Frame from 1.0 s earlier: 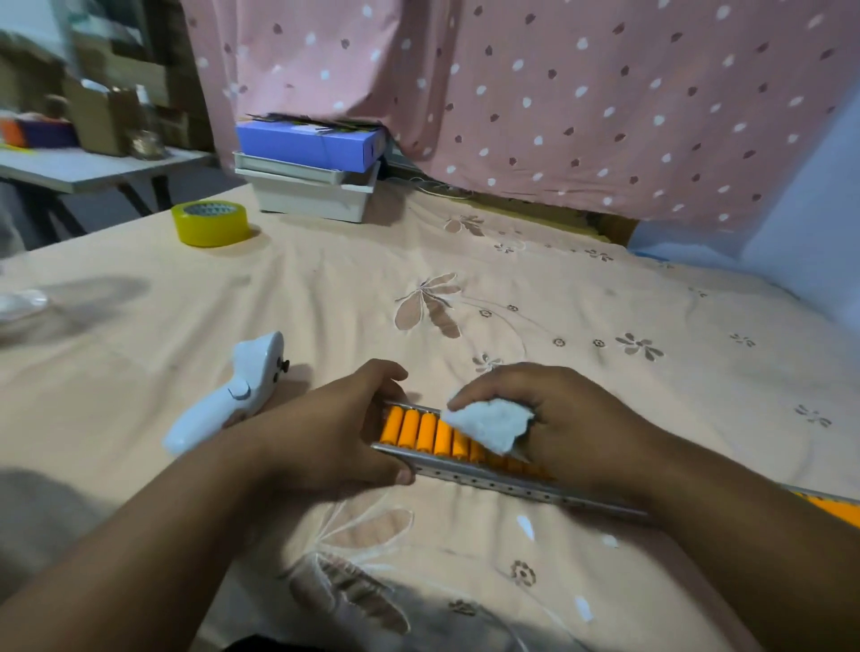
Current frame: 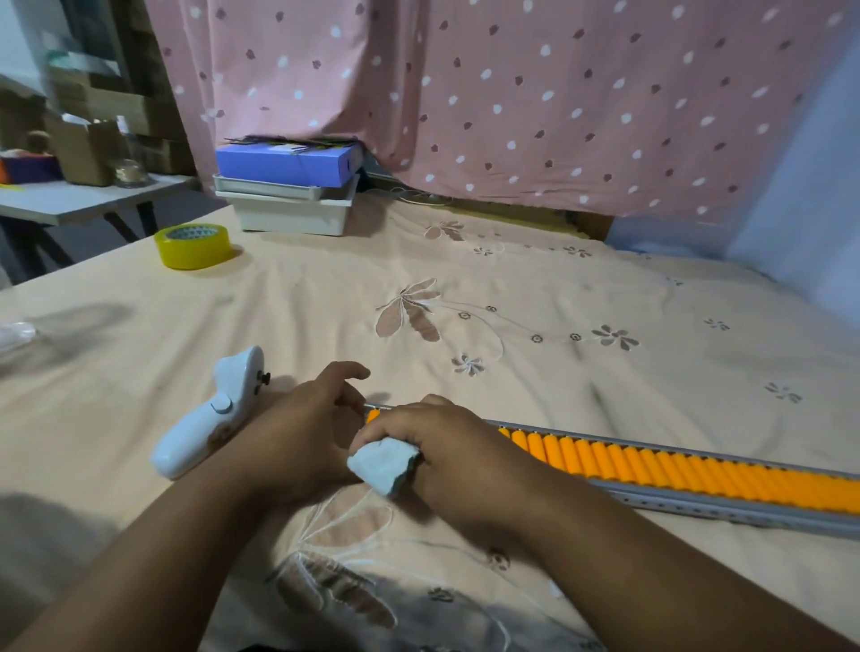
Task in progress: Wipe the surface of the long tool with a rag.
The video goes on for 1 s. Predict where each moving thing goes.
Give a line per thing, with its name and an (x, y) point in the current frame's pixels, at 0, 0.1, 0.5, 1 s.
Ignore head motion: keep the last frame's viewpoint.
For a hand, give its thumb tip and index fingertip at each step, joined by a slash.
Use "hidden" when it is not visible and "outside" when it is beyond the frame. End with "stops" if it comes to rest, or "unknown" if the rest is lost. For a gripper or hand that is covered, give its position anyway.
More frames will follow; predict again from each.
light blue rag: (384, 464) (387, 459) (506, 448) (613, 364)
left hand: (387, 476)/(374, 369) (390, 474)/(379, 373) (425, 489)/(416, 376) (562, 460)/(525, 389)
right hand: (413, 469)/(350, 444) (413, 463)/(358, 444) (513, 462)/(486, 415) (610, 381)/(605, 354)

